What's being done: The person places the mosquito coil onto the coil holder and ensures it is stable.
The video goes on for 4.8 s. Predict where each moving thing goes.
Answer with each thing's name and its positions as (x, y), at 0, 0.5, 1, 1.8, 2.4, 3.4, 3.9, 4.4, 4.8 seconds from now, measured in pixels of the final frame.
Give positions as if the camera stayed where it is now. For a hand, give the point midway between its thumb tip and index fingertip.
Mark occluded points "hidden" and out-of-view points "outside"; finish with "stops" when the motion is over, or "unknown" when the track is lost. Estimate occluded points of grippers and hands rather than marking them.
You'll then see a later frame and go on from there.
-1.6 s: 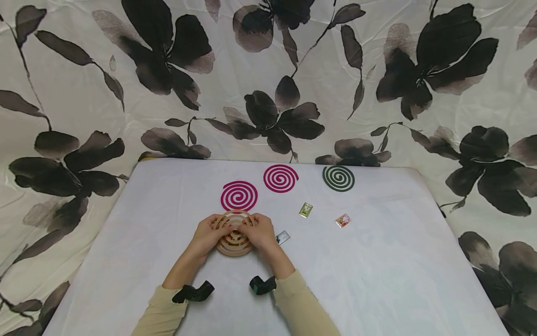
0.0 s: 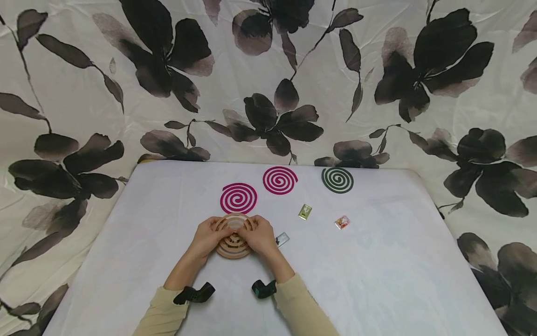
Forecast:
magenta mosquito coil: (238, 199) (238, 199) (238, 199) (237, 199) (240, 193) (256, 196) (264, 208) (277, 221) (282, 226)
left hand: (224, 223) (221, 222) (209, 201) (216, 193) (221, 187) (236, 186) (246, 202) (259, 206) (268, 212)
right hand: (234, 227) (239, 222) (245, 202) (244, 193) (246, 184) (254, 191) (263, 200) (276, 214) (280, 219)

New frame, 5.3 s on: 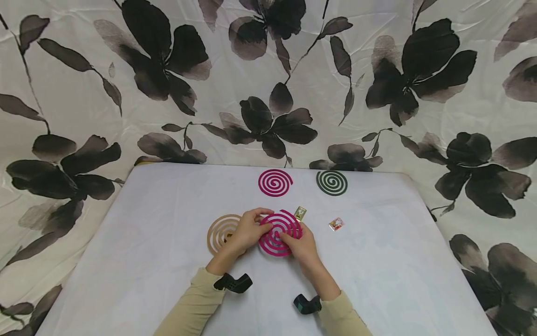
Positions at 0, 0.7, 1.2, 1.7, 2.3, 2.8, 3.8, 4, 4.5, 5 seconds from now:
left hand: (266, 218) (267, 223) (267, 224) (266, 224) (267, 224) (266, 224) (266, 224) (266, 224) (265, 222) (260, 205)
right hand: (276, 227) (274, 228) (274, 229) (274, 229) (274, 229) (274, 231) (275, 231) (276, 231) (286, 232) (294, 226)

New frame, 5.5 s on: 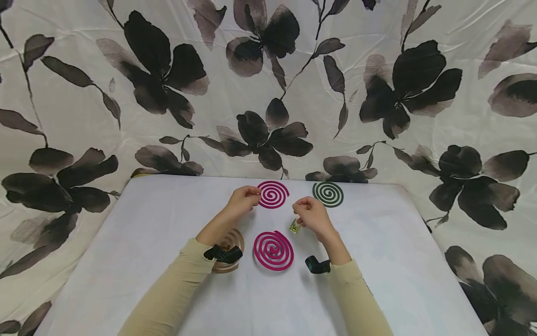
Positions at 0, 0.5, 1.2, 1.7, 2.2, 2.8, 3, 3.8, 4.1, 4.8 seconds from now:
magenta mosquito coil: (272, 194) (272, 194) (271, 194) (272, 197) (276, 193) (279, 189) (280, 189) (283, 197) (281, 194) (291, 204)
left hand: (253, 193) (254, 179) (252, 187) (254, 191) (256, 186) (257, 185) (262, 195) (261, 194) (259, 192) (271, 203)
right hand: (286, 205) (277, 186) (279, 189) (277, 190) (275, 185) (278, 183) (279, 182) (290, 187) (292, 187) (292, 198)

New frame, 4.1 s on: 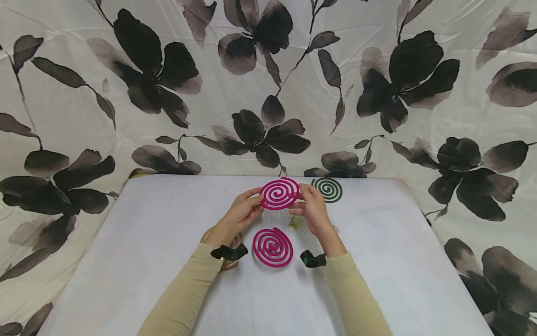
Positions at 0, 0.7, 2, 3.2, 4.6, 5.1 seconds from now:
magenta mosquito coil: (279, 193) (290, 203) (295, 216) stops
left hand: (257, 191) (269, 202) (279, 208) stops
right hand: (290, 186) (291, 197) (293, 211) stops

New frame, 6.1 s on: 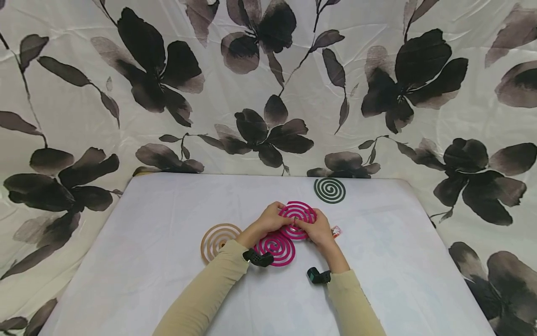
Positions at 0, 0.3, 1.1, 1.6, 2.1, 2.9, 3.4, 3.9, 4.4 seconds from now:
left hand: (282, 214) (282, 214) (281, 214) (277, 198) (290, 182) (303, 186) (305, 187) (308, 188) (313, 188)
right hand: (292, 215) (292, 215) (295, 215) (314, 195) (326, 181) (335, 187) stops

